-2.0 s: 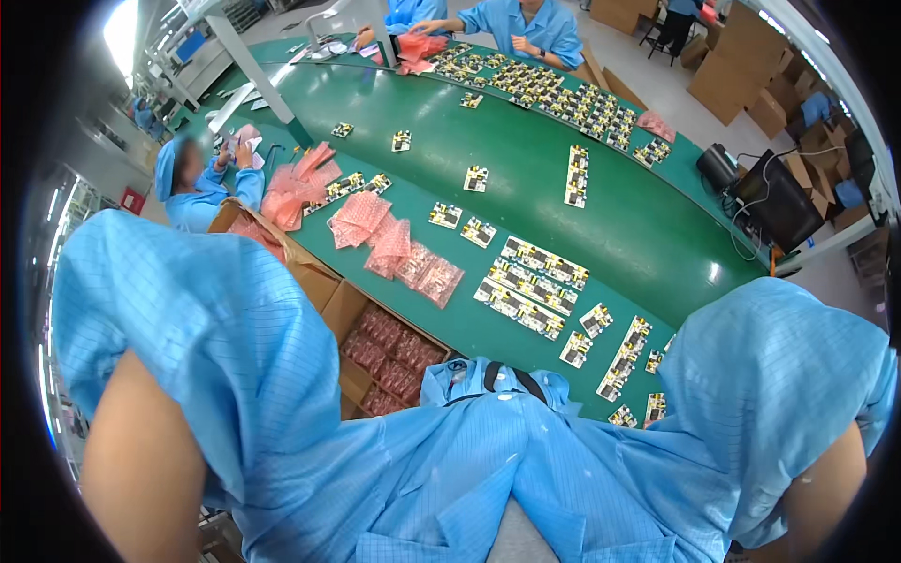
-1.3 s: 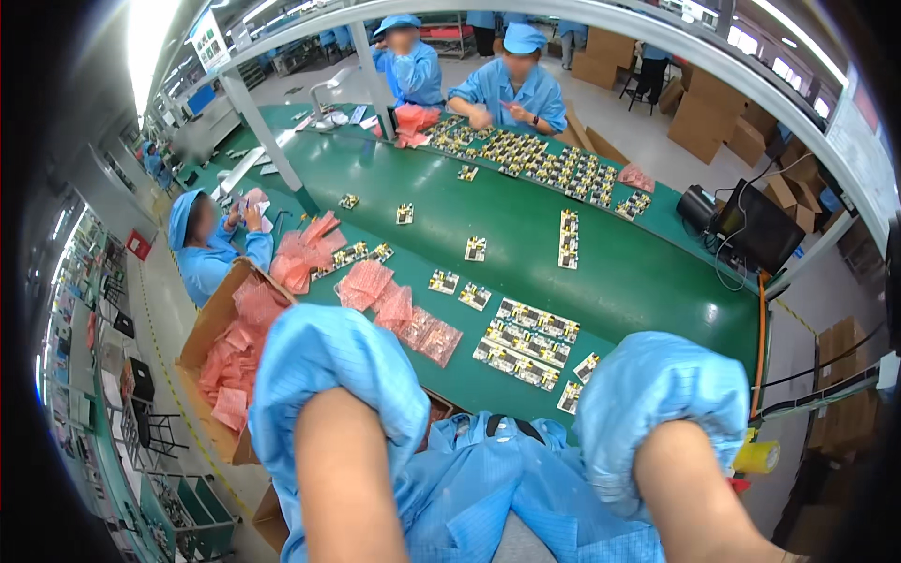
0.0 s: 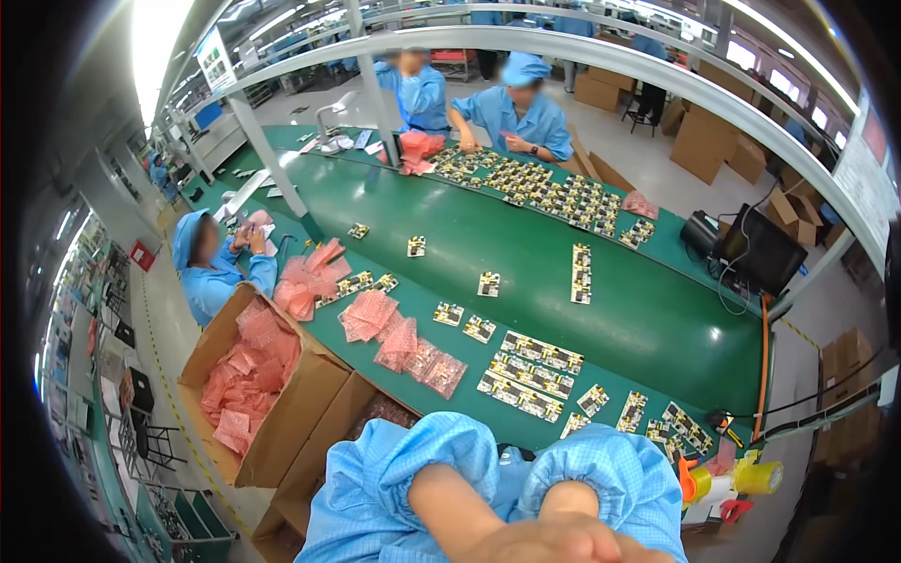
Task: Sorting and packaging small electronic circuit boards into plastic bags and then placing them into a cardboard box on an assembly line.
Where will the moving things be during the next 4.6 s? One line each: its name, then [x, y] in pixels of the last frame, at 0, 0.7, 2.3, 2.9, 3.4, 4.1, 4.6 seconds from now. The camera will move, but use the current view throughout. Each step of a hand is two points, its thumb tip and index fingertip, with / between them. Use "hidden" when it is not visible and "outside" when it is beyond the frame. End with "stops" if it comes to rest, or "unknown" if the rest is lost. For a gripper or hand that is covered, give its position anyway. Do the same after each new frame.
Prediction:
small circuit board, first end of three-board strip: [580, 293] [580, 293] [580, 293] [580, 293] [601, 293] [603, 299] [569, 339]
small circuit board, middle of three-board strip: [581, 273] [581, 273] [581, 273] [581, 273] [598, 275] [598, 279] [539, 306]
small circuit board, second end of three-board strip: [581, 253] [581, 253] [581, 253] [581, 253] [598, 258] [602, 262] [534, 300]
left hand: outside [482, 562]/[559, 515] [193, 546]/outside [465, 403]/[444, 371] [460, 401]/[444, 371] [398, 344]/[393, 336] [479, 380]/[470, 343]
right hand: outside/[656, 460] [531, 547]/[468, 490] unknown

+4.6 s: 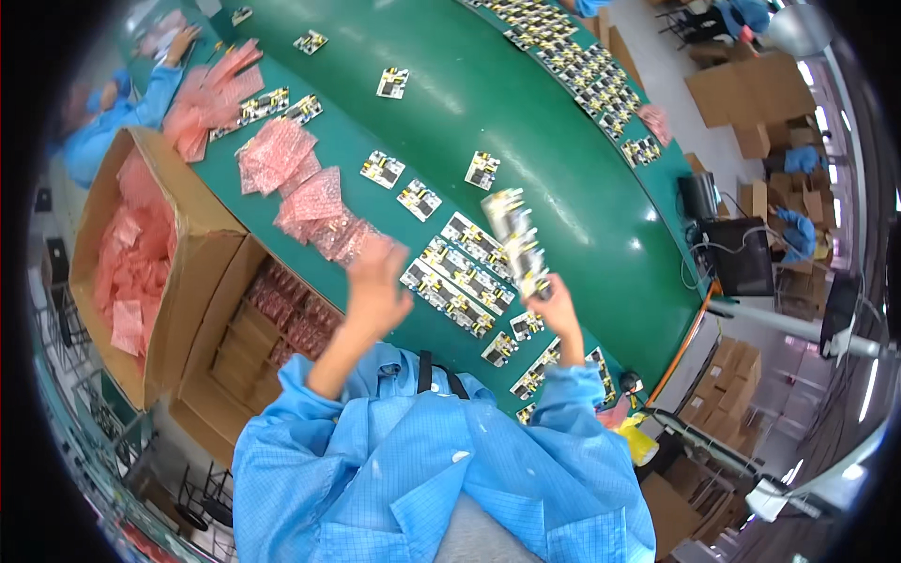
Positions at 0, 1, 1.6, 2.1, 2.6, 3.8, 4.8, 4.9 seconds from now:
small circuit board, first end of three-board strip: [532, 280] [469, 428] [451, 347] [456, 351] [463, 354] stops
small circuit board, middle of three-board strip: [518, 246] [465, 463] [448, 382] [453, 409] [499, 408] [504, 396] [481, 387] [485, 390]
small circuit board, second end of three-board strip: [504, 210] [420, 428] [403, 367] [419, 374] [423, 334] [415, 324] stops
pink bubble-wrap bag: [311, 203] [311, 203] [311, 203] [311, 203] [311, 203] [319, 200] [425, 297] [452, 333]
left hand: [404, 293]/[401, 246] [398, 393]/[414, 369] [382, 353]/[390, 322] [405, 359]/[427, 335] [402, 333]/[426, 310] [328, 220]/[316, 201] [400, 321]/[401, 320] [423, 347]/[425, 343]
right hand: [526, 300]/[536, 282] [454, 429]/[465, 399] [440, 355]/[460, 326] [427, 369]/[435, 341] [468, 379]/[490, 365] [482, 370]/[506, 365] [448, 366]/[464, 340] [448, 371]/[463, 347]

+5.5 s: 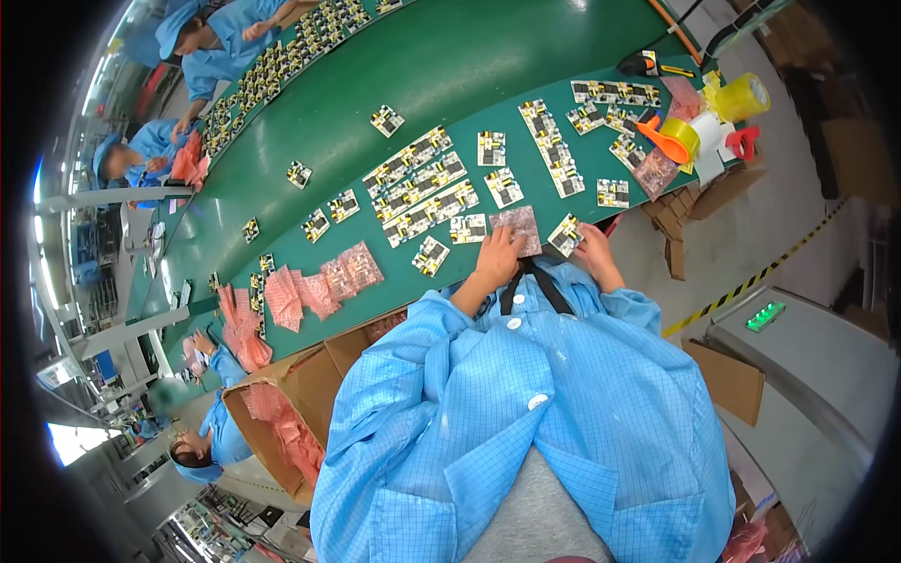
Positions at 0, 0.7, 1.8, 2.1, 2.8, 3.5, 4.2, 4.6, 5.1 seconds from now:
small circuit board, middle of three-board strip: [566, 235] [564, 226] [562, 222] [551, 229] [552, 221] [543, 224] [529, 210] [503, 213] [459, 220]
pink bubble-wrap bag: [515, 231] [514, 230] [515, 225] [514, 223] [515, 224] [524, 226] [501, 211] [464, 217] [407, 235]
left hand: [517, 260]/[522, 240] [516, 256]/[527, 234] [531, 231]/[528, 227] [530, 230]/[527, 227] [530, 231]/[527, 228] [531, 229]/[528, 224] [512, 219]/[507, 216] [489, 222]/[483, 220] [444, 232]/[439, 232]
right hand: [580, 225]/[576, 222] [578, 232]/[578, 223] [573, 236]/[577, 225] [563, 242]/[567, 228] [564, 232]/[566, 218] [555, 234]/[557, 222] [536, 225]/[541, 211] [510, 225]/[515, 207] [467, 231]/[472, 213]

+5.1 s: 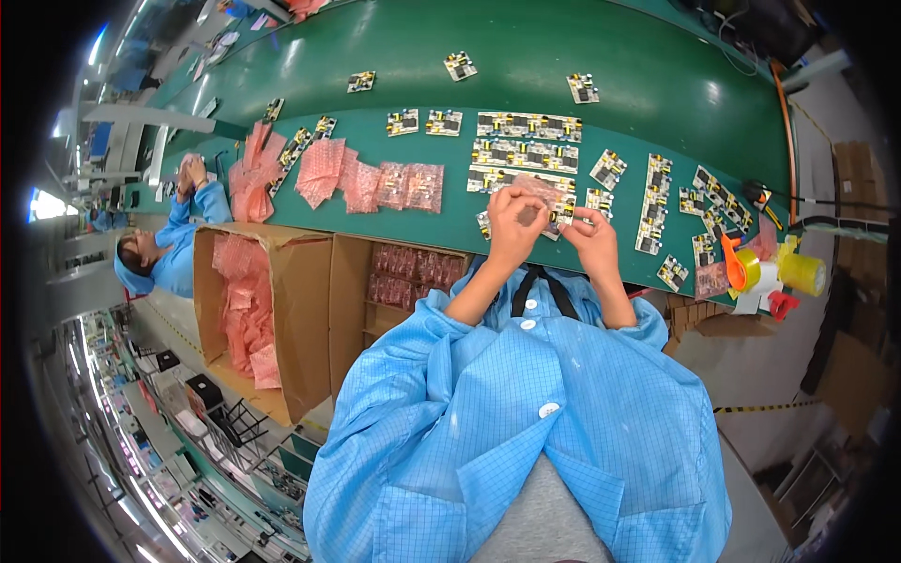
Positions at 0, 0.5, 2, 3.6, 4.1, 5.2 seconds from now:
small circuit board, middle of three-board strip: [559, 211] [541, 184] [564, 168] [515, 186] [444, 172] [371, 192]
single small circuit board: [583, 87] [583, 87] [583, 87] [583, 87] [583, 87] [637, 106]
pink bubble-wrap bag: [534, 197] [507, 170] [550, 162] [512, 185] [444, 172] [371, 192]
left hand: [543, 213]/[538, 209] [524, 193]/[519, 189] [565, 191]/[561, 187] [488, 177]/[515, 168] [451, 177]/[452, 165] [375, 191]/[368, 192]
right hand: [562, 226]/[571, 212] [546, 203]/[559, 192] [573, 195]/[573, 179] [544, 202]/[535, 181] [536, 171]/[528, 160] [627, 111]/[651, 104]

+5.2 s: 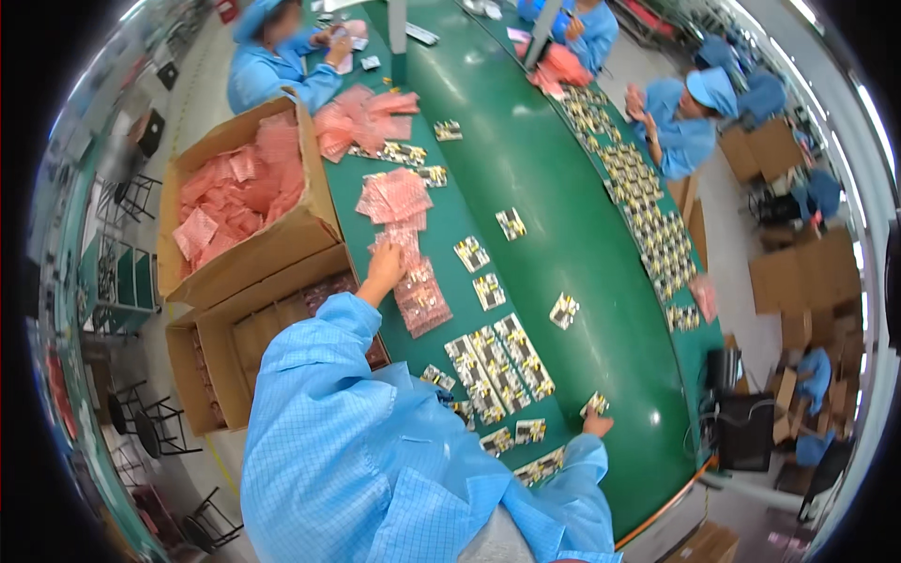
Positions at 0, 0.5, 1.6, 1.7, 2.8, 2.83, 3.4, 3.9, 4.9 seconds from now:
single small circuit board: [595, 405] [552, 430] [468, 478] [470, 481] [470, 496] [470, 496] [481, 488] [472, 479] [477, 480]
pink bubble-wrap bag: [398, 249] [462, 314] [456, 448] [457, 447] [467, 460] [466, 460] [462, 453] [468, 460] [480, 476]
left hand: [400, 259]/[396, 252] [452, 333]/[453, 325] [455, 448]/[457, 445] [457, 449]/[459, 447] [437, 455]/[452, 461] [437, 454]/[451, 461] [460, 456]/[462, 452] [459, 459]/[462, 457] [467, 472]/[472, 471]
right hand: [586, 402]/[604, 412] [552, 430]/[555, 421] [472, 483]/[472, 479] [475, 485]/[475, 480] [460, 497]/[466, 494] [459, 497]/[466, 494] [467, 487]/[477, 486] [460, 481]/[470, 478] [466, 481]/[476, 477]

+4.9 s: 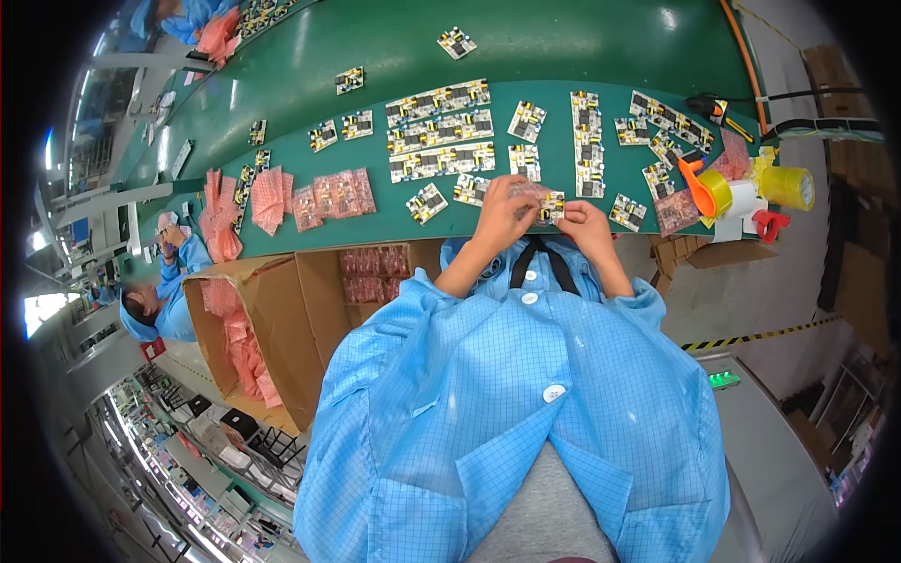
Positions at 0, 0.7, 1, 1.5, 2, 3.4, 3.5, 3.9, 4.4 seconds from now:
single small circuit board: [546, 205] [490, 173] [469, 174] [441, 176] [416, 190] [416, 181] [411, 182] [351, 182] [332, 204]
pink bubble-wrap bag: [524, 198] [453, 169] [440, 172] [436, 171] [412, 191] [412, 180] [409, 181] [351, 182] [332, 204]
left hand: [533, 211]/[533, 205] [461, 184]/[460, 180] [446, 184]/[445, 178] [445, 187]/[441, 180] [366, 181]/[363, 160] [372, 192]/[401, 170] [370, 190]/[407, 171] [346, 191]/[347, 186] [317, 220]/[330, 233]
right hand: [556, 219]/[561, 206] [498, 188]/[505, 178] [477, 187]/[487, 175] [459, 184]/[467, 170] [452, 188]/[447, 173] [438, 189]/[429, 173] [435, 184]/[428, 170] [427, 154]/[420, 150] [520, 127]/[516, 125]

